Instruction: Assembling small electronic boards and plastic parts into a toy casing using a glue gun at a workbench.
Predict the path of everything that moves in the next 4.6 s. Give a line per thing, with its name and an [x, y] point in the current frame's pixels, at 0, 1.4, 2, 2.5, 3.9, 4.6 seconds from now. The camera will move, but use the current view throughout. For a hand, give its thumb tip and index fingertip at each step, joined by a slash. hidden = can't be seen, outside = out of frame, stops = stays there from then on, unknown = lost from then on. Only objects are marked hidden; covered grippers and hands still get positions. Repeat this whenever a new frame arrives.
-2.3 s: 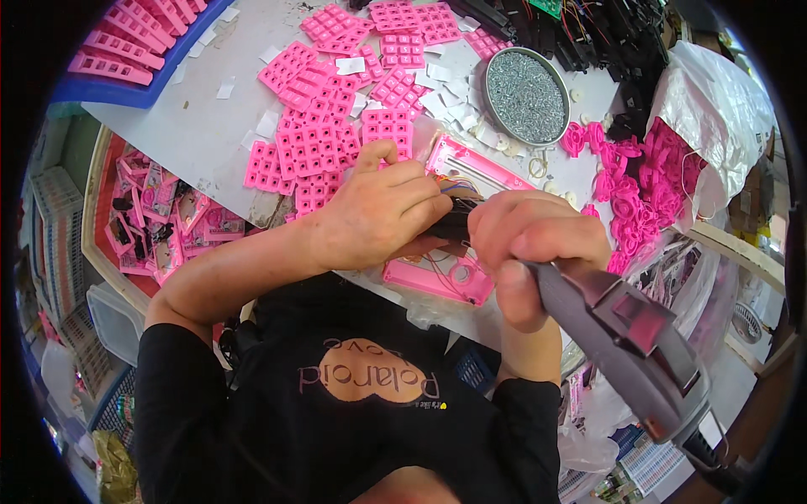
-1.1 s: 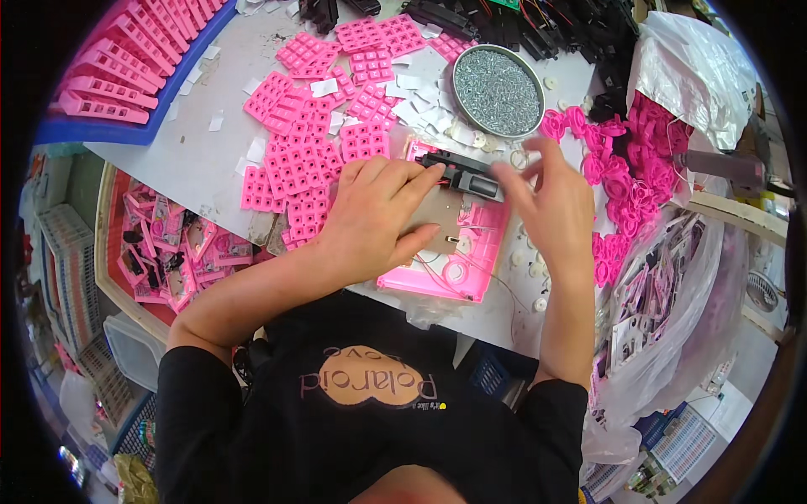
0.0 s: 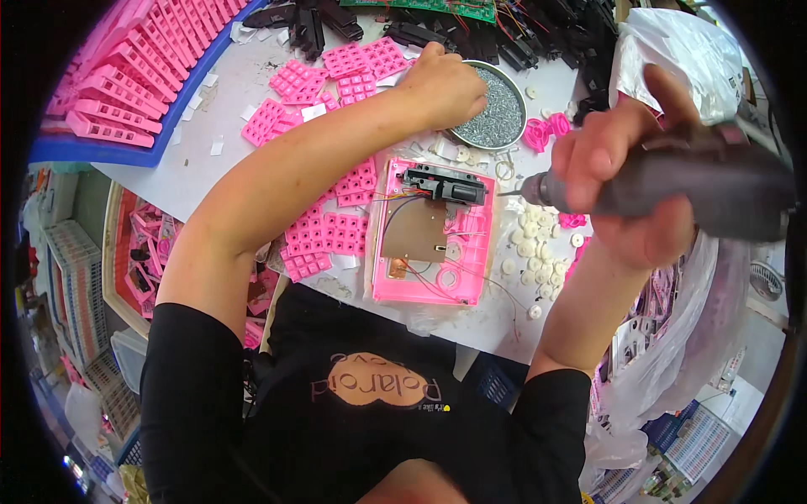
grey electric screwdriver: [675, 186] [605, 176] [676, 149] stops
pink casing with fitted circuit board: [432, 234] [432, 234] [419, 225] hidden hidden hidden
black motor module: [444, 185] [457, 191] [375, 169] hidden hidden hidden
pink rose-shaped knob: hidden hidden hidden [469, 245] [447, 253] [459, 252]
left hand: [479, 105]/[463, 100] [436, 205]/[447, 182] [358, 192]/[388, 157] [240, 295]/[244, 260] unknown
right hand: [711, 222]/[653, 53] [521, 146]/[531, 136] [596, 167]/[605, 152] [496, 237]/[492, 226] [470, 247]/[468, 225] [529, 271]/[520, 248]

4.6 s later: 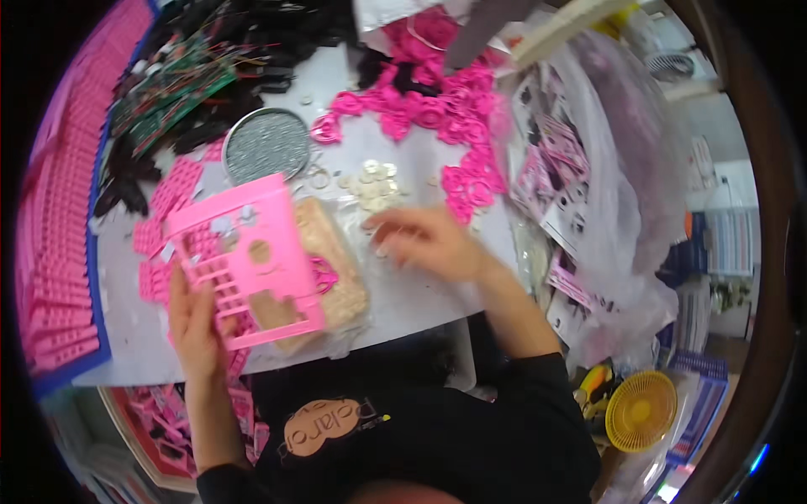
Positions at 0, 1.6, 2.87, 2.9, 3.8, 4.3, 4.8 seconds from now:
pink casing panel with grid opening: [246, 265] [252, 257] [264, 269] [264, 269] [260, 289] [262, 292] [243, 281]
Hello Kitty printed faceplate: hidden [240, 303] [247, 301] [250, 302] [241, 314] [253, 317] [234, 300]
left hand: [202, 280]/[184, 247] [237, 311]/[178, 276] [261, 313]/[183, 265] [262, 314]/[182, 267] [259, 326]/[178, 275] [261, 321]/[197, 277] [179, 295]/[204, 280]
right hand: [388, 246]/[375, 230] [284, 307]/[267, 246] [285, 306]/[262, 260] [287, 305]/[262, 260] [296, 350]/[258, 288] [295, 349]/[249, 289] [283, 328]/[253, 271]

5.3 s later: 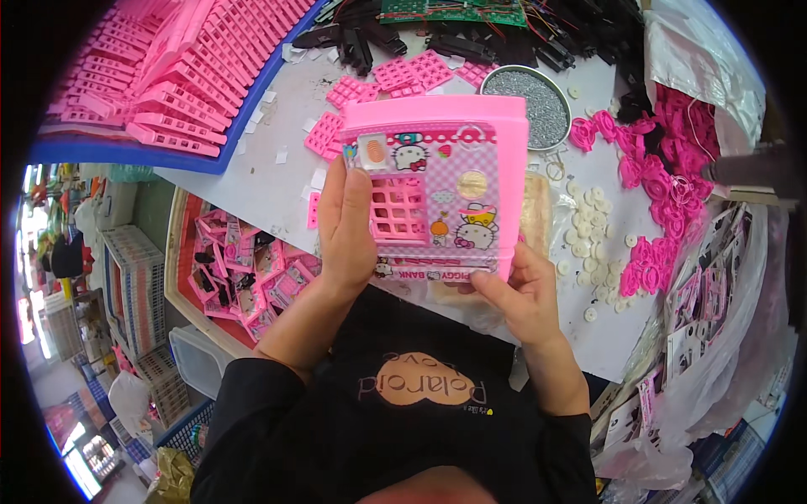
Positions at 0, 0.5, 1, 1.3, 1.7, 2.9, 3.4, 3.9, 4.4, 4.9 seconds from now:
grey electric screwdriver: [757, 169] [757, 169] [757, 169] [757, 169] [757, 169] [757, 169] [757, 169] [757, 169] [717, 152] [648, 285]
pink casing panel with grid opening: [435, 186] [461, 175] [496, 173] [490, 169] [492, 235] stops
Hello Kitty printed faceplate: [422, 202] [450, 190] [483, 191] [495, 205] hidden hidden hidden hidden hidden hidden
small white plastic disc: hidden hidden hidden hidden hidden [524, 241] [507, 249] stops
left hand: [345, 165]/[373, 142] [359, 123]/[399, 147] [407, 158]/[412, 175] [434, 198]/[446, 168] [436, 307]/[471, 278] [452, 305]/[485, 263] unknown
right hand: [476, 278]/[471, 240] [486, 269]/[487, 232] [503, 272]/[502, 235] [541, 231]/[547, 198] [535, 266]/[537, 225] [529, 244]/[531, 233] [515, 245]/[523, 239] [517, 249]/[523, 241] [719, 150]/[702, 106] [609, 313]/[628, 252]

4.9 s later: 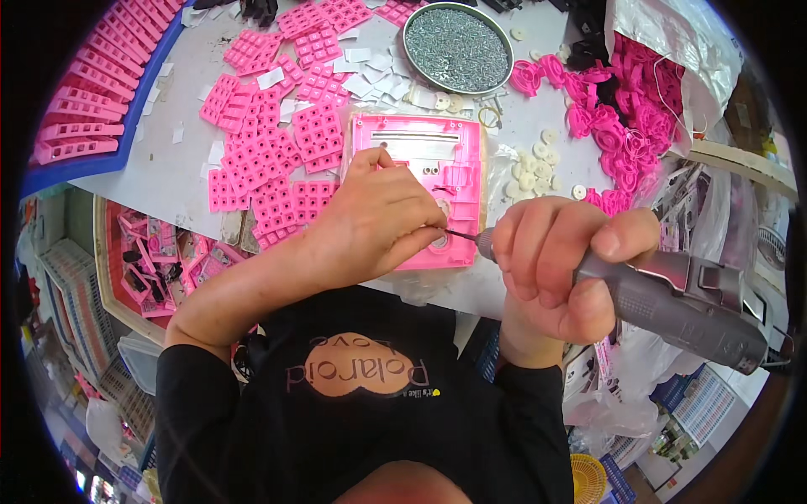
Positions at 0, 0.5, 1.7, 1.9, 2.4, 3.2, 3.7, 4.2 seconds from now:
grey electric screwdriver: [643, 292] [610, 263] hidden hidden hidden hidden hidden hidden
pink keypad button sheet: hidden hidden [276, 111] [401, 178] [376, 197] hidden hidden [377, 225]
small brown circuit board with wires: hidden hidden hidden hidden hidden outside outside [401, 139]
green and brown circuit board strip: hidden hidden hidden hidden hidden outside outside [419, 35]
left hand: [429, 236]/[436, 227] [432, 238]/[433, 214] [311, 127]/[291, 83] [389, 238]/[392, 190] [355, 234]/[365, 213] outside outside [361, 194]/[353, 189]
right hand: [580, 312]/[608, 233] [505, 237]/[524, 203] [472, 241]/[499, 179] [398, 201]/[397, 172] [397, 181]/[404, 163] [368, 282]/[379, 182] [366, 281]/[373, 183] [438, 136]/[432, 105]

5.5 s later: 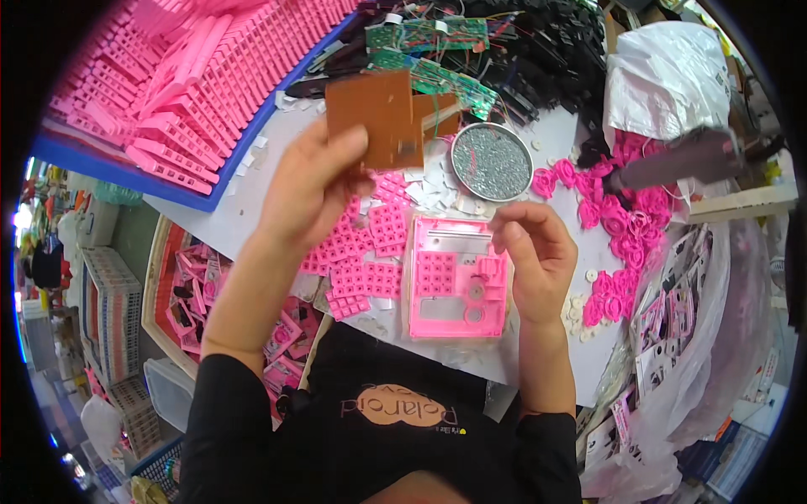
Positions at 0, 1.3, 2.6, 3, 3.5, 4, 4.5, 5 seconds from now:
small brown circuit board with wires: [373, 121] [416, 310] [444, 275] stops
green and brown circuit board strip: [435, 116] [408, 126] stops
left hand: [355, 130]/[374, 107] [405, 317]/[417, 306] [388, 357]/[401, 317] [423, 343]/[432, 293] [422, 311]/[435, 279] [503, 166]/[495, 158] [506, 151]/[495, 142] [431, 294]/[432, 288]
right hand: [504, 231]/[500, 212] [516, 353]/[512, 348] [448, 261]/[446, 247] [454, 262]/[466, 225] [440, 315]/[447, 273] [439, 316]/[444, 276] [445, 312]/[446, 272] [655, 298]/[675, 261]

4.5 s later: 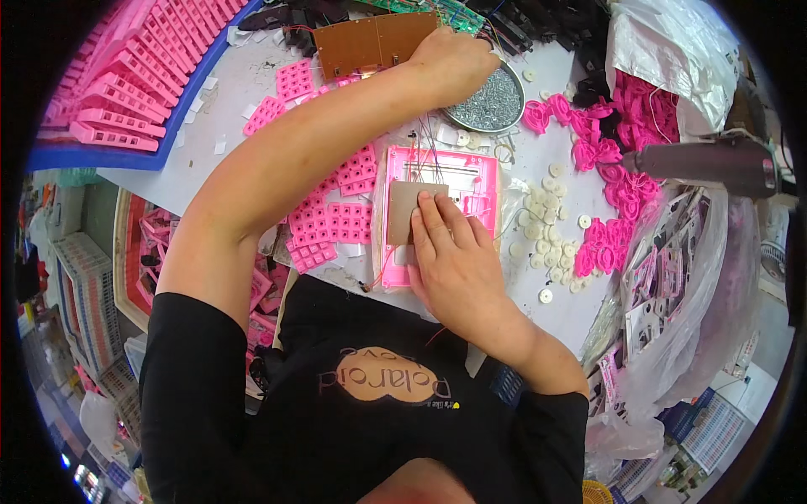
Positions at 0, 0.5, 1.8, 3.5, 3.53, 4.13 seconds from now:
grey electric screwdriver: [709, 163] [709, 163] [604, 252] [587, 204] [602, 203] [661, 231]
left hand: [497, 82]/[484, 72] [408, 238]/[410, 231] [417, 246]/[419, 237] [419, 261]/[423, 241] [418, 261]/[423, 241] [487, 84]/[478, 83]
right hand: [424, 259]/[425, 212] [672, 266]/[696, 229] [489, 238]/[497, 178] [469, 194]/[478, 143] [483, 193]/[486, 131] [591, 202]/[601, 136]

